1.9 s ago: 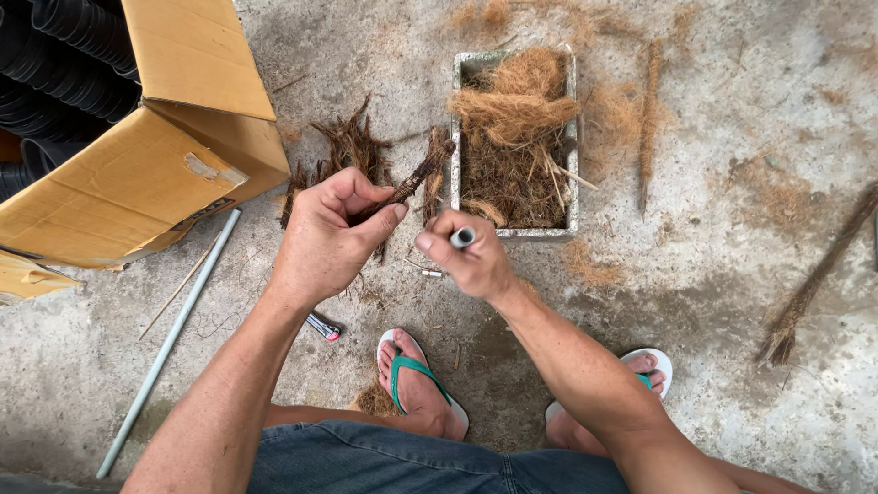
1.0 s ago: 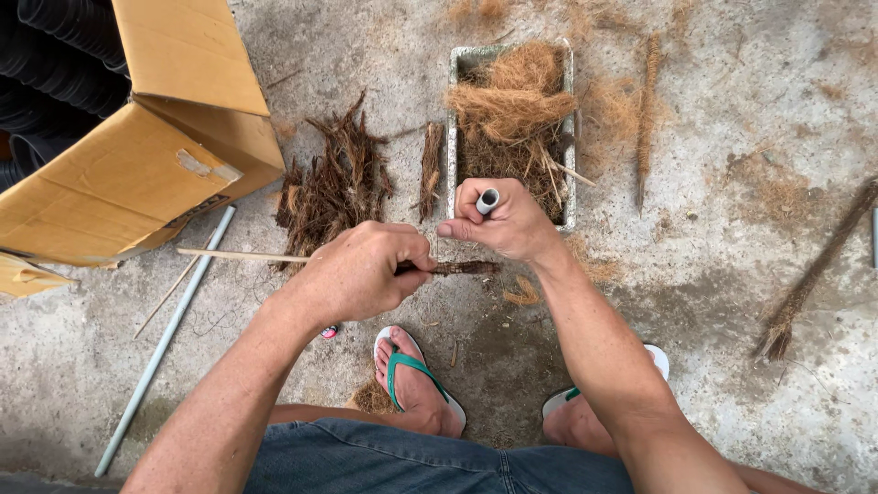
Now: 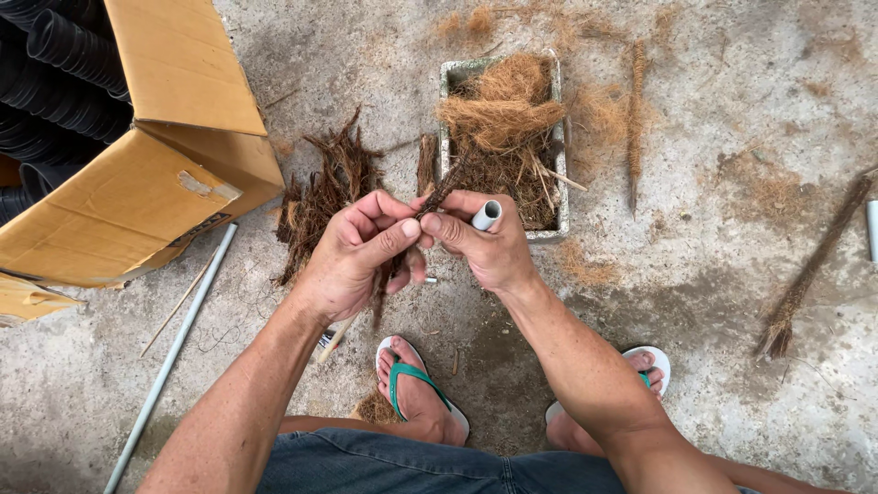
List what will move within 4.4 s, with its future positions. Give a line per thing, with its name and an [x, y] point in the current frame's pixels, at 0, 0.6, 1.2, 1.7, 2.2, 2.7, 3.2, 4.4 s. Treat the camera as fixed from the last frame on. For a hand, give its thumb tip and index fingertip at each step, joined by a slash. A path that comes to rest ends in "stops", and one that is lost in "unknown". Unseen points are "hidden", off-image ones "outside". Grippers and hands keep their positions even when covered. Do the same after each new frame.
wooden stick wrapped in dark fiber: [398, 250] [413, 236] [393, 212] [352, 215] [334, 240] [369, 255] [360, 197] [369, 252]
short gray plastic pipe: [487, 215] [481, 199] [506, 215] [431, 274] [447, 283] [497, 195] [459, 237] [502, 190]
left hand: [409, 224]/[410, 221] [414, 219]/[434, 222] [394, 196]/[414, 203] [379, 199]/[374, 189] [399, 221]/[393, 216] [440, 274]/[440, 259] [370, 199]/[375, 188] [434, 278]/[421, 279]
right hand: [430, 221]/[419, 214] [432, 203]/[429, 198] [472, 208]/[465, 232] [421, 269]/[432, 271] [424, 251]/[442, 263] [458, 228]/[489, 223] [423, 244]/[448, 260] [465, 196]/[497, 210]

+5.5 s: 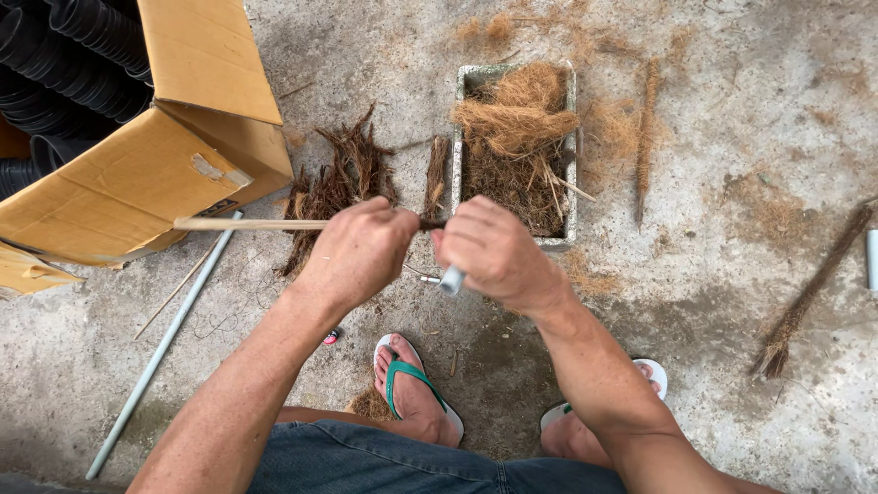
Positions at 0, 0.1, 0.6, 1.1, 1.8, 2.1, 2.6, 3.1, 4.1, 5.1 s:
wooden stick wrapped in dark fiber: [350, 225] [361, 230] [393, 238] [343, 197] [377, 244] [386, 236] [342, 206] [364, 226] [382, 214] [361, 230]
short gray plastic pipe: [454, 277] [476, 250] [488, 203] [430, 268] [506, 206] [485, 204] [426, 273] [455, 262] [464, 233] [450, 267]
left hand: [397, 223]/[397, 241] [417, 239]/[410, 254] [433, 245]/[433, 242] [373, 183]/[362, 185] [425, 262]/[422, 272] [424, 243]/[426, 237] [372, 196]/[362, 183] [402, 243]/[409, 250] [396, 206]/[390, 189] [405, 234]/[412, 246]
right hand: [426, 244]/[453, 260] [442, 228]/[471, 242] [459, 214]/[474, 229] [399, 263]/[428, 278] [468, 209]/[500, 220] [450, 215]/[471, 232] [399, 261]/[422, 276] [429, 247]/[454, 257] [431, 232]/[447, 248] [422, 244]/[449, 255]

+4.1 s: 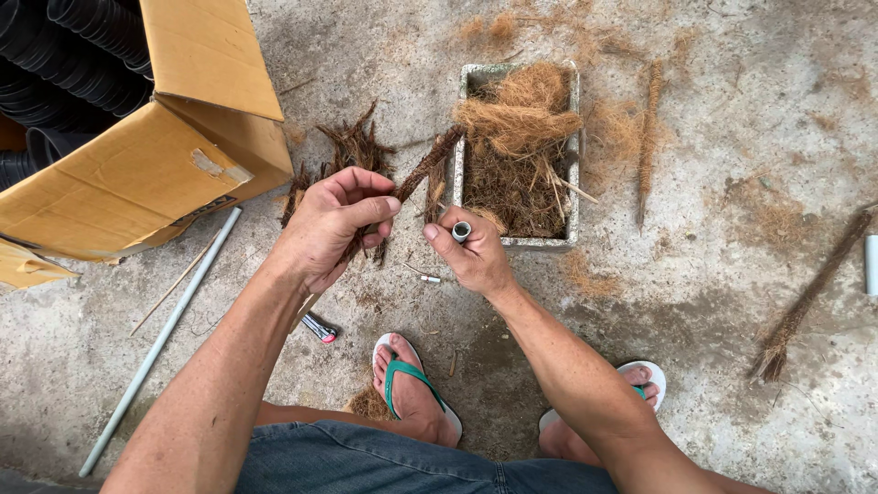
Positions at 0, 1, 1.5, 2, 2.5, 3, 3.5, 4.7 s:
wooden stick wrapped in dark fiber: [380, 213] [358, 228] [402, 251] [364, 199] [354, 226] [397, 240] [350, 207] [411, 241]
short gray plastic pipe: [462, 232] [448, 266] [495, 204] [451, 241] [424, 288] [484, 210] [437, 256] [498, 192]
left hand: [394, 204]/[387, 187] [403, 232]/[410, 244] [440, 264]/[436, 256] [393, 200]/[388, 185] [399, 228]/[400, 232] [430, 254]/[428, 246] [386, 201]/[375, 188] [437, 255]/[435, 243]
right hand: [430, 230]/[445, 247] [421, 242]/[447, 254] [461, 231]/[487, 232] [413, 245]/[440, 259] [413, 253]/[422, 268] [453, 227]/[468, 236] [405, 254]/[432, 271] [459, 208]/[485, 219]

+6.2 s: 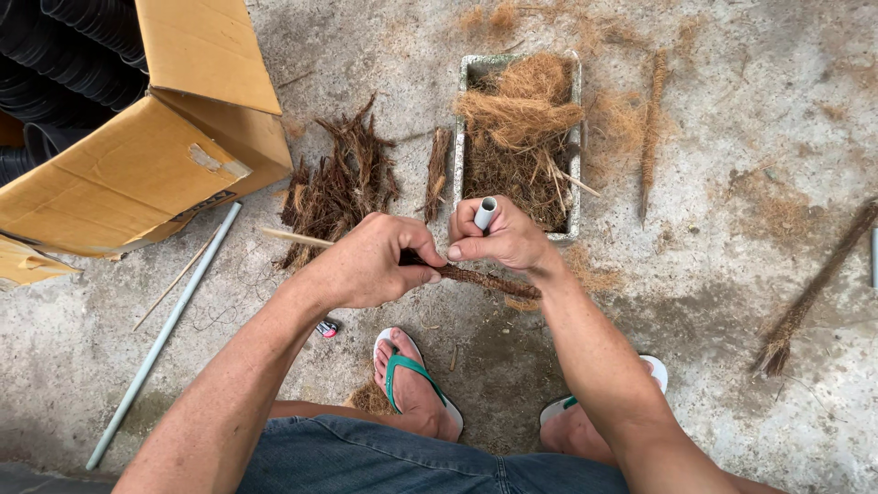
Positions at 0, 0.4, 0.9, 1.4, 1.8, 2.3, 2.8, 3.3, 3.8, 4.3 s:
wooden stick wrapped in dark fiber: [405, 259] [406, 215] [366, 203] [391, 253] [408, 230] [369, 186] [346, 197] [386, 228] [401, 212] [375, 232]
short gray plastic pipe: [486, 213] [472, 213] [417, 262] [484, 222] [476, 206] [449, 254] [421, 295] [490, 243] [479, 202] [457, 256]
left hand: [433, 279]/[436, 269] [421, 216]/[419, 208] [391, 198]/[377, 195] [423, 272]/[420, 270] [429, 242]/[419, 239] [390, 188]/[382, 180] [380, 195]/[379, 193] [415, 246]/[417, 250] [413, 219]/[404, 214] [414, 243]/[411, 232]
right hand: [456, 251]/[485, 241] [438, 221]/[443, 232] [406, 265]/[417, 258] [453, 247]/[481, 243] [445, 229]/[457, 239] [412, 249]/[442, 264] [411, 278]/[423, 282] [454, 219]/[483, 237] [444, 211]/[465, 232] [444, 237]/[450, 255]

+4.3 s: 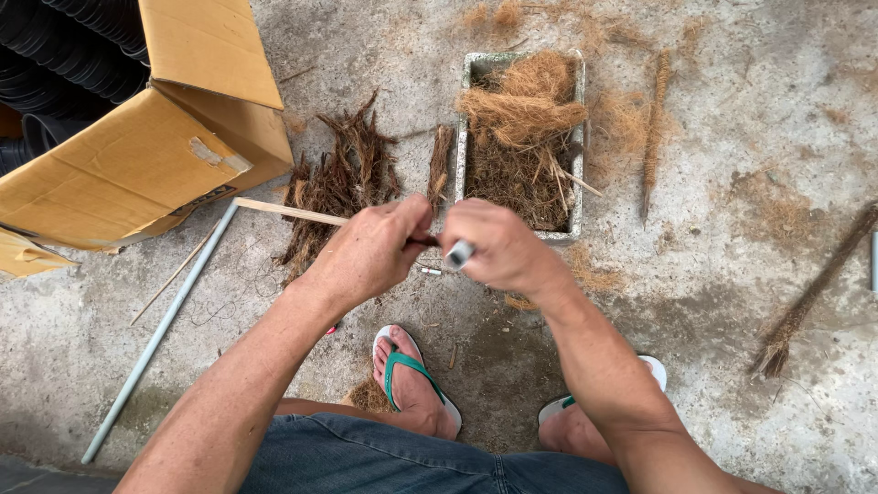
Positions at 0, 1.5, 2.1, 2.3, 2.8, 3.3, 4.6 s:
wooden stick wrapped in dark fiber: [377, 228] [476, 178] [588, 137] [598, 129] [581, 126] [572, 128] [538, 140]
short gray plastic pipe: [460, 254] [528, 184] [640, 154] [646, 149] [622, 138] [615, 137] [594, 148]
small strip of dark fiber: hidden hidden hidden hidden hidden [349, 151] [425, 123]
left hand: [417, 239]/[414, 229] [393, 183]/[387, 175] [359, 185]/[354, 181] [365, 188]/[363, 192] [382, 166]/[372, 160] [349, 162]/[354, 163] [426, 112]/[437, 121]
right hand: [447, 235]/[453, 253] [485, 181]/[472, 176] [599, 138]/[587, 131] [610, 132]/[602, 123] [596, 126]/[589, 116] [586, 126]/[579, 117] [553, 142]/[540, 131]

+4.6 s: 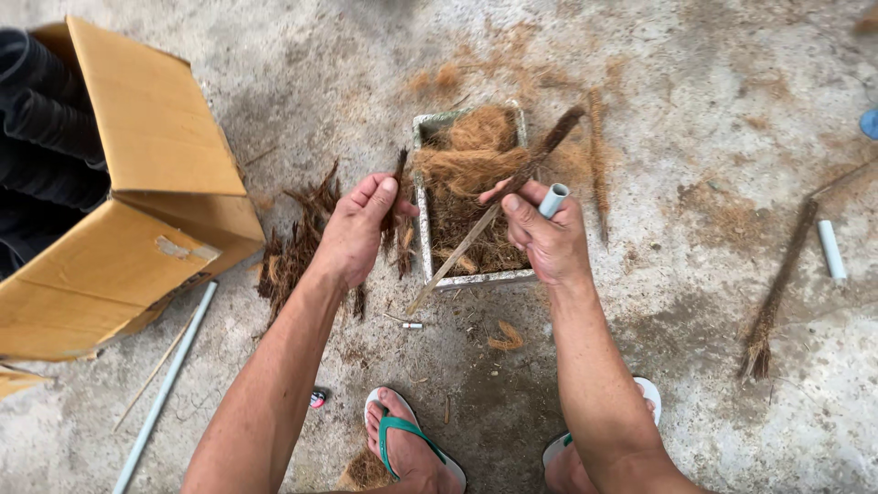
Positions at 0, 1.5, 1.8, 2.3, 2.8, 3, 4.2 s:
wooden stick wrapped in dark fiber: [501, 199] [501, 216] [492, 220] [484, 227] [481, 226] [480, 227] [472, 224]
short gray plastic pipe: [553, 202] [549, 225] [537, 232] [531, 236] [532, 237] [530, 239] [518, 239]
small strip of dark fiber: [395, 192] [477, 247] [466, 252] [458, 260] [448, 258] [445, 258] hidden
left hand: [395, 182]/[407, 189] [459, 269]/[467, 217] [462, 265]/[460, 215] [465, 260]/[461, 219] [462, 256]/[456, 217] [467, 260]/[461, 223] [462, 256]/[462, 229]
right hand: [514, 200]/[501, 190] [505, 222]/[490, 217] [492, 228]/[478, 223] [484, 233]/[474, 225] [485, 236]/[473, 226] [484, 240]/[473, 229] [480, 256]/[471, 224]

